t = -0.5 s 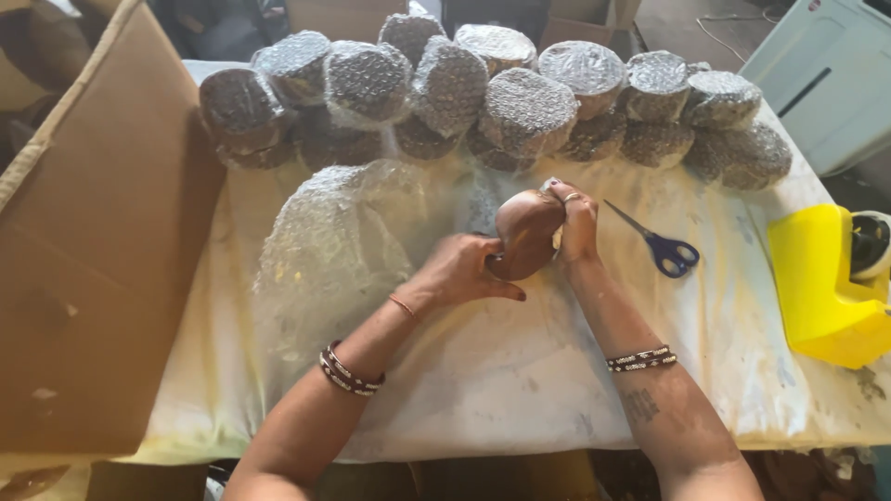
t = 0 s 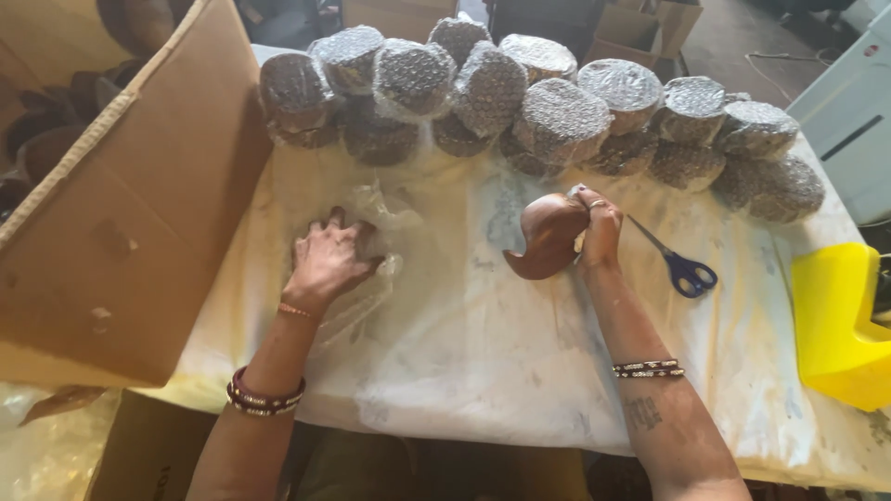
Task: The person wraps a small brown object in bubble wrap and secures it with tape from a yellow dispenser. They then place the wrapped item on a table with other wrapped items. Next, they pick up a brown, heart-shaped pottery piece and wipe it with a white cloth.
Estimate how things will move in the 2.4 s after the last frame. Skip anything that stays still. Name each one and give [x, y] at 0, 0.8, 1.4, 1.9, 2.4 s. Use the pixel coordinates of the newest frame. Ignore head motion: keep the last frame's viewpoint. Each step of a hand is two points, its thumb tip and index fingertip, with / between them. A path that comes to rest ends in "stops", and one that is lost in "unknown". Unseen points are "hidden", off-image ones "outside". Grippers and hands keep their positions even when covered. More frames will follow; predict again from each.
clear plastic wrap: [355, 250] [283, 190] [273, 129] [282, 152] [298, 177]
left hand: [383, 266]/[370, 226] [311, 228]/[283, 207] [287, 170]/[273, 139] [313, 188]/[286, 177] [539, 264]/[540, 203]

